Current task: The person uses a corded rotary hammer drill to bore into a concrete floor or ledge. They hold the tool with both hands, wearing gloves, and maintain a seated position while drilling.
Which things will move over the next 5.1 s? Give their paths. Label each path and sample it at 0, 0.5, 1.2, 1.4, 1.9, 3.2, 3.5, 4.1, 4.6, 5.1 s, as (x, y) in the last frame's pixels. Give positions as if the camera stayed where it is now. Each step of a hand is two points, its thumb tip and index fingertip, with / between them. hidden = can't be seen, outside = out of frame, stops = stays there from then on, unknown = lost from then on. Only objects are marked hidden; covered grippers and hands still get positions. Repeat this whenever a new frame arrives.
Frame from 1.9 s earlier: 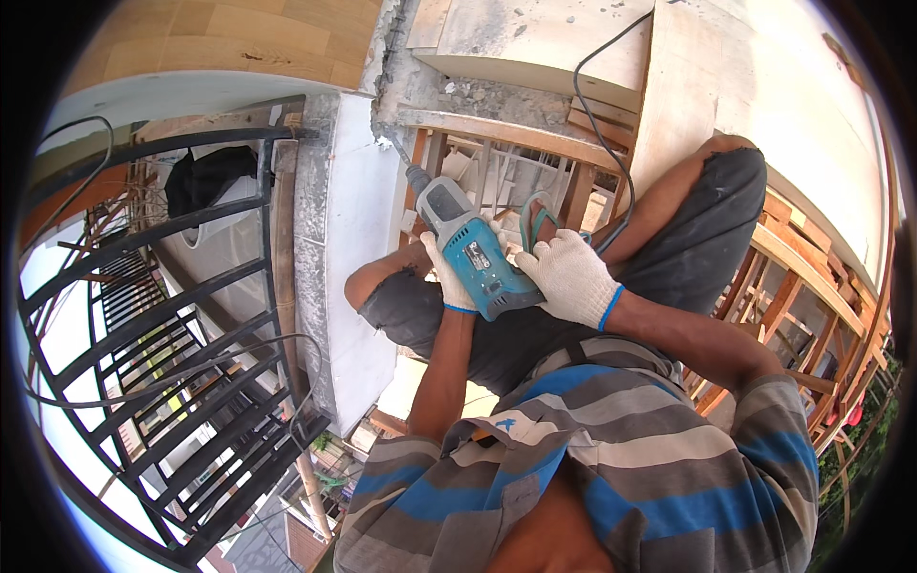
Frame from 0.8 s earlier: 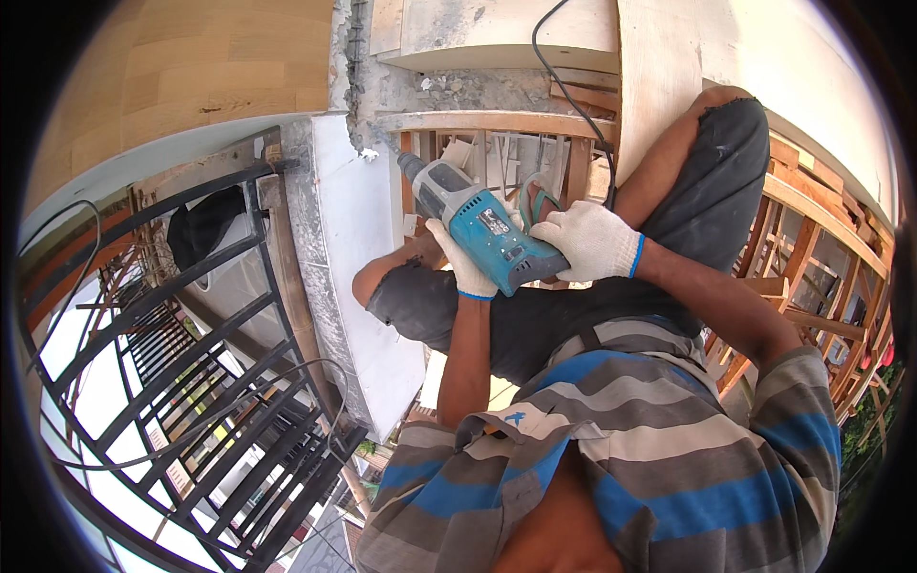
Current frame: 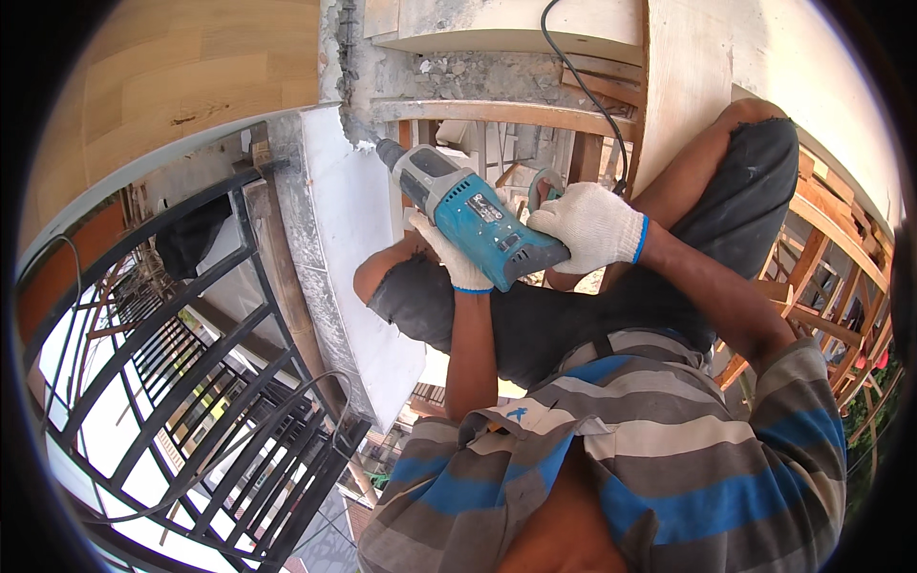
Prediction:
teal and gray corded rotary hammer drill: (471, 211) (489, 217) (474, 187) (491, 187) (522, 198) (457, 187) (434, 210) (447, 252) (433, 272) (430, 267)
left hand: (403, 227)/(460, 182) (416, 226)/(476, 183) (402, 206)/(469, 153) (420, 175)/(463, 149) (428, 167)/(460, 146) (407, 162)/(428, 143) (398, 156)/(414, 137) (362, 201)/(426, 175) (365, 211)/(423, 191) (384, 202)/(419, 185)
right hand: (559, 256)/(544, 226) (568, 276)/(547, 225) (579, 220)/(554, 192) (584, 195)/(568, 173) (609, 201)/(592, 188) (604, 173)/(560, 142) (559, 240)/(530, 209) (519, 304)/(509, 266) (498, 324)/(497, 302) (493, 327)/(492, 302)

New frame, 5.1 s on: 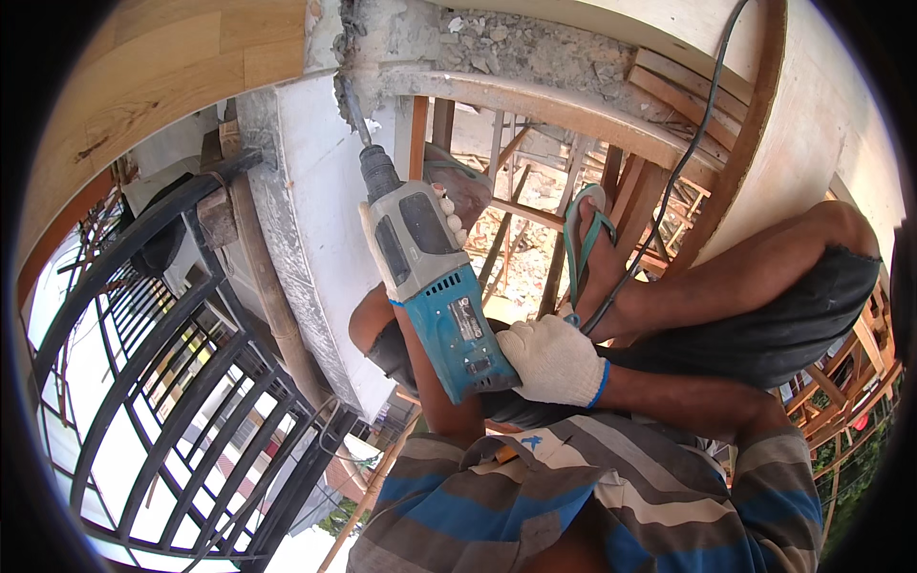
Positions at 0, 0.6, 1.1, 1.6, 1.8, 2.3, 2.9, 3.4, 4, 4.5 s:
teal and gray corded rotary hammer drill: (441, 301) (463, 280) (535, 283) (545, 235) (538, 234) (515, 263) (473, 288) (406, 314) (572, 237) (568, 252)
left hand: (387, 210)/(434, 189) (369, 193)/(433, 169) (384, 222)/(462, 169) (384, 196)/(445, 146) (382, 197)/(435, 148) (356, 210)/(454, 151) (349, 199)/(442, 170) (338, 209)/(413, 172) (402, 195)/(459, 150) (386, 204)/(468, 139)
right hand: (507, 373)/(509, 346) (535, 363)/(531, 314) (627, 364)/(608, 310) (671, 323)/(655, 261) (665, 322)/(650, 258) (629, 356)/(628, 310) (577, 384)/(575, 346) (505, 416)/(500, 377) (663, 340)/(655, 267) (676, 349)/(661, 270)

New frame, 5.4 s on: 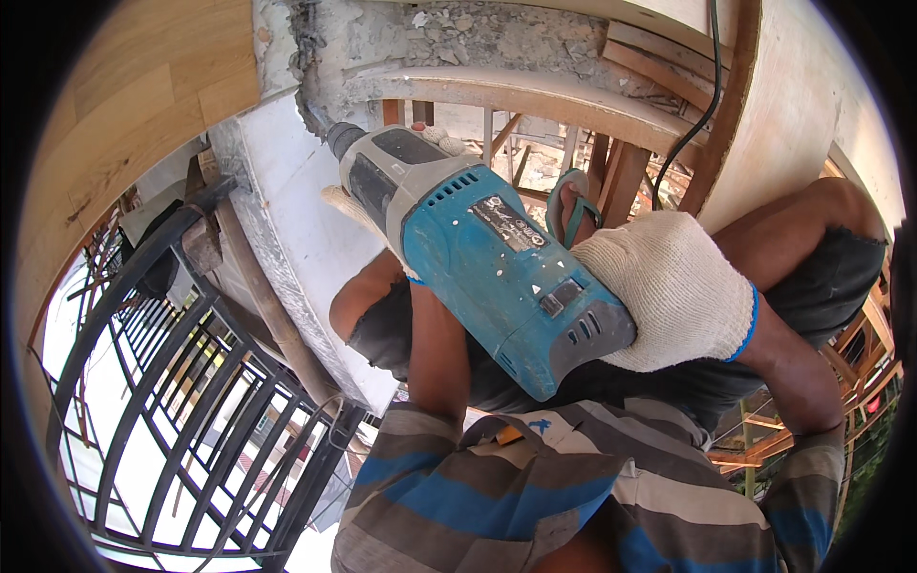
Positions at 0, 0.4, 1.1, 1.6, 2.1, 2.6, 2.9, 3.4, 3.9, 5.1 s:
teal and gray corded rotary hammer drill: (470, 236) (463, 250) (503, 238) (419, 300) (448, 267) (399, 286) (444, 284) (436, 270) (429, 287) (400, 301)
left hand: (359, 187)/(407, 144) (351, 203)/(404, 150) (362, 195)/(424, 138) (336, 213)/(394, 162) (354, 202)/(397, 154) (337, 196)/(379, 150) (366, 194)/(403, 154) (360, 191)/(396, 153) (373, 192)/(392, 161) (358, 200)/(376, 168)
right hand: (597, 340)/(579, 272) (578, 350)/(572, 290) (599, 332)/(595, 276) (512, 372)/(511, 338) (519, 361)/(520, 314) (480, 370)/(486, 335) (517, 365)/(513, 316) (512, 353)/(513, 309) (506, 358)/(506, 318) (482, 370)/(482, 341)

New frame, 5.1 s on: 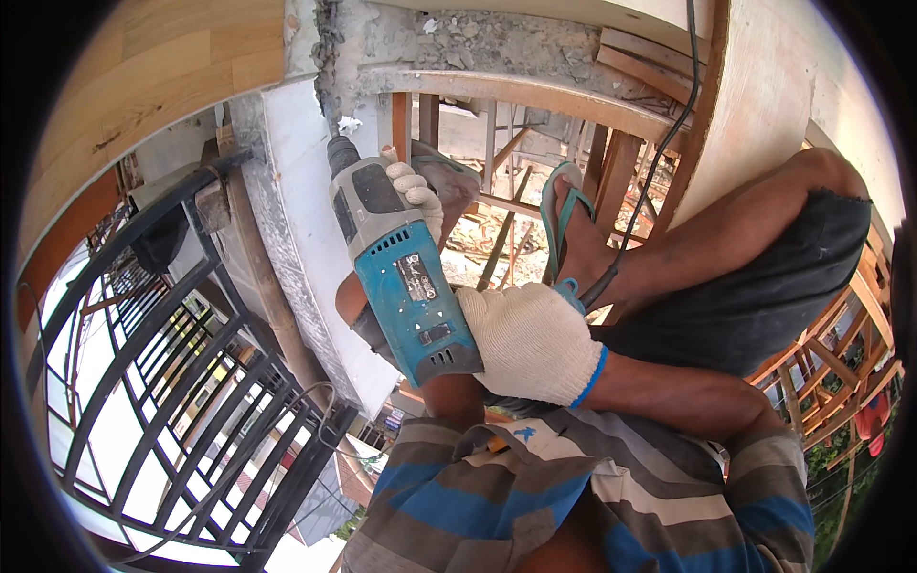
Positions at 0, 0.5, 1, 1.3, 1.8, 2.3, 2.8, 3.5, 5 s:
teal and gray corded rotary hammer drill: (400, 272) (394, 282) (441, 268) (446, 254) (426, 248) (438, 263) (451, 246) (426, 249) (436, 238)
left hand: (365, 180)/(384, 149) (357, 193)/(386, 157) (388, 179)/(412, 159) (399, 160)/(416, 150) (373, 163)/(402, 136) (381, 178)/(407, 157) (384, 176)/(414, 144) (375, 159)/(409, 132) (379, 157)/(410, 123)
right hand: (480, 344)/(480, 314) (471, 349)/(472, 322) (513, 349)/(514, 302) (514, 333)/(517, 288) (506, 330)/(507, 291) (503, 348)/(502, 297) (528, 332)/(516, 277) (502, 342)/(505, 289) (514, 329)/(508, 273)

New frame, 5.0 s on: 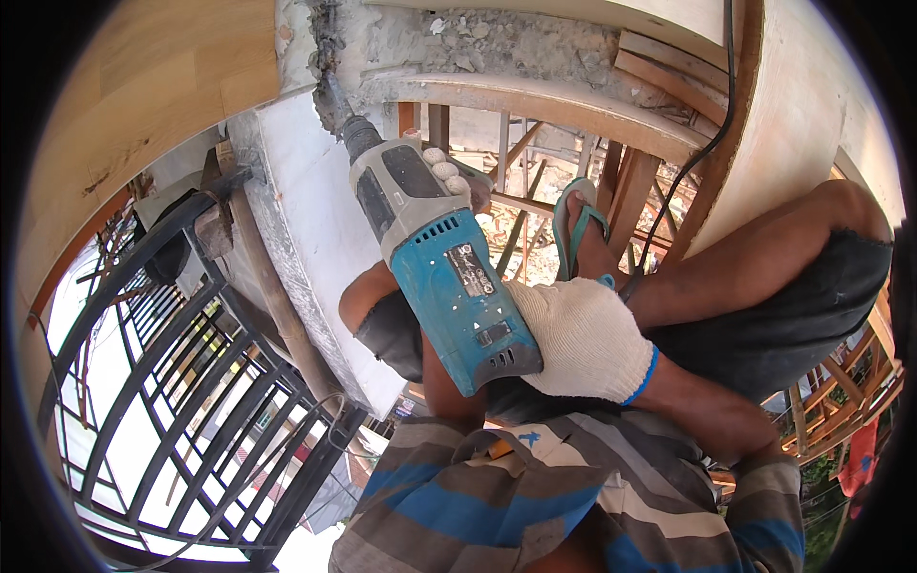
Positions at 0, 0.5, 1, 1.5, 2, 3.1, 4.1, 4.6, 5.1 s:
teal and gray corded rotary hammer drill: (443, 264) (434, 258) (432, 258) (470, 270) (470, 236) (387, 280) (396, 287) (532, 246) (543, 129)
left hand: (384, 174)/(417, 138) (369, 168)/(415, 129) (378, 164)/(406, 130) (401, 174)/(426, 140) (389, 166)/(421, 134) (369, 166)/(395, 133) (351, 185)/(394, 145) (372, 153)/(453, 112) (364, 82)/(433, 55)
right hand: (518, 359)/(516, 301) (508, 347)/(522, 305) (514, 346)/(522, 304) (539, 362)/(537, 296) (540, 360)/(539, 276) (467, 369)/(464, 320) (470, 375)/(467, 323) (593, 416)/(599, 316) (622, 278)/(610, 230)

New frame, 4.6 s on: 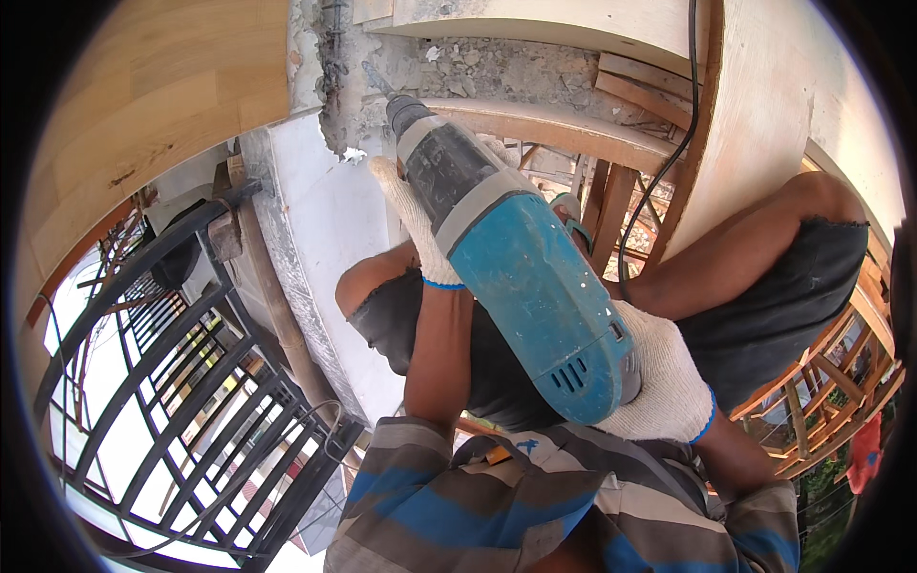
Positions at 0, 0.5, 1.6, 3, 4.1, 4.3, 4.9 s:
teal and gray corded rotary hammer drill: (510, 252) (517, 148) (569, 52) (570, 90) (571, 94) (562, 99) (575, 50)
left hand: (370, 173)/(441, 136) (363, 110)/(423, 85) (424, 41)/(476, 38) (439, 56)/(482, 54) (432, 58)/(475, 54) (425, 63)/(468, 58) (435, 31)/(480, 26)
right hand: (572, 405)/(573, 312) (591, 274)/(580, 235) (680, 50)/(615, 94) (663, 122)/(609, 137) (654, 142)/(601, 148) (648, 145)/(597, 151) (695, 97)/(628, 96)

